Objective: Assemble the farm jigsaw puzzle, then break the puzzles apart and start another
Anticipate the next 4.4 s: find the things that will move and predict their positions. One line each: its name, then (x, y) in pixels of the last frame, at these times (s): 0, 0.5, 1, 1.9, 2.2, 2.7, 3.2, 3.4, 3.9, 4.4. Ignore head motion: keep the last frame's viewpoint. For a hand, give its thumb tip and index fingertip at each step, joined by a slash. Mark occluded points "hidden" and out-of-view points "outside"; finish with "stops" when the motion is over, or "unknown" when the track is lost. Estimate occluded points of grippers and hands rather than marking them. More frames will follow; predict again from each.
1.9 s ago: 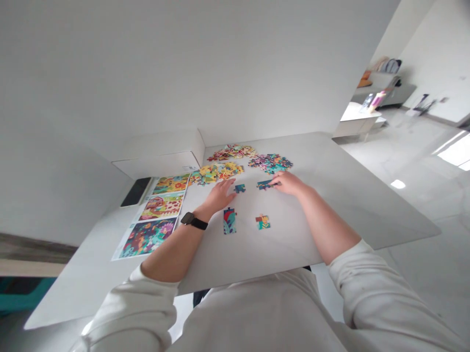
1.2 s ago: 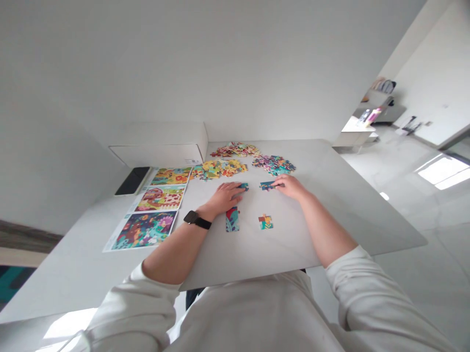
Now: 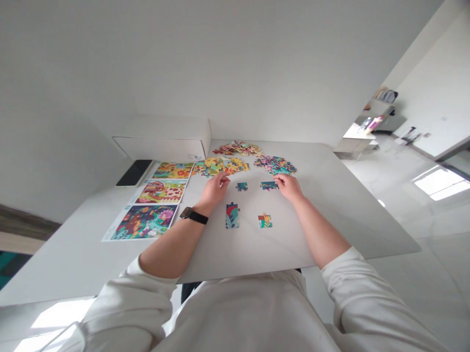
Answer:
purple puzzle piece: hidden hidden hidden (269, 163) (269, 161) (266, 157) (251, 161) (251, 164) (258, 173) (260, 170)
left hand: (226, 182)/(229, 177) (239, 196)/(243, 189) (240, 196)/(244, 187) (233, 186)/(236, 182) (232, 181)/(232, 183) (240, 144)/(237, 150) (251, 160)/(244, 163) (251, 160)/(244, 165) (256, 168)/(251, 172) (252, 164)/(249, 168)
right hand: (276, 180)/(272, 180) (280, 173)/(275, 172) (290, 155)/(287, 153) (269, 166)/(270, 162) (271, 161)/(272, 161) (268, 156)/(273, 157) (254, 163)/(258, 164) (255, 165)/(259, 165) (257, 169)/(261, 167) (259, 168)/(264, 167)

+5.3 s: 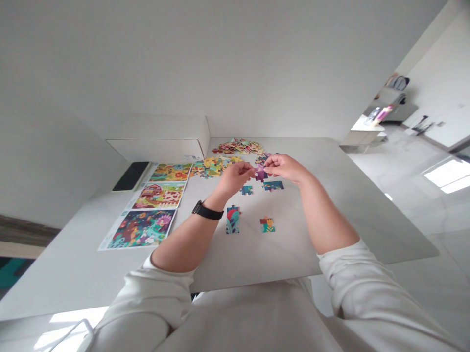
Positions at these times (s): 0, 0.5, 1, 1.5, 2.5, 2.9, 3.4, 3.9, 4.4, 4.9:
purple puzzle piece: (261, 173) (261, 177) (261, 178) (266, 186) (285, 204) stops
left hand: (257, 170)/(253, 174) (259, 174)/(253, 177) (259, 175)/(253, 177) (261, 184)/(258, 186) (266, 227)/(270, 218) (267, 231)/(271, 223) (259, 176)/(249, 186) (253, 168)/(246, 181) (250, 169)/(246, 181) (242, 156)/(238, 165)
right hand: (260, 172)/(265, 169) (260, 175)/(265, 171) (262, 175)/(264, 172) (264, 186)/(267, 183) (284, 206)/(285, 202) (284, 207)/(284, 202) (283, 174)/(283, 172) (277, 156)/(275, 155) (273, 166)/(270, 158) (268, 154)/(269, 150)

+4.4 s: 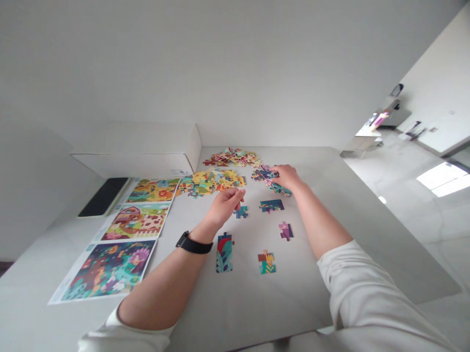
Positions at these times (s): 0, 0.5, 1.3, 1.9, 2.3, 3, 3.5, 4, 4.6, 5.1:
teal patterned puzzle piece: (275, 174) (274, 174) (244, 235) (242, 234) (242, 245) (241, 252) (244, 259) (242, 263) (247, 264) (247, 264)
left hand: (246, 189)/(242, 203) (236, 180)/(231, 187) (244, 236)/(238, 233) (229, 222)/(228, 229) (226, 248)/(231, 231) (230, 258)/(234, 241) (231, 260)/(236, 238) (229, 261)/(235, 242) (230, 275)/(236, 243) (234, 273)/(237, 244)
right hand: (272, 179)/(268, 171) (267, 172)/(268, 166) (241, 228)/(241, 219) (242, 238)/(243, 226) (244, 248)/(239, 239) (242, 257)/(237, 252) (247, 240)/(244, 242) (248, 257)/(242, 260) (268, 261)/(261, 251) (269, 267)/(259, 258)

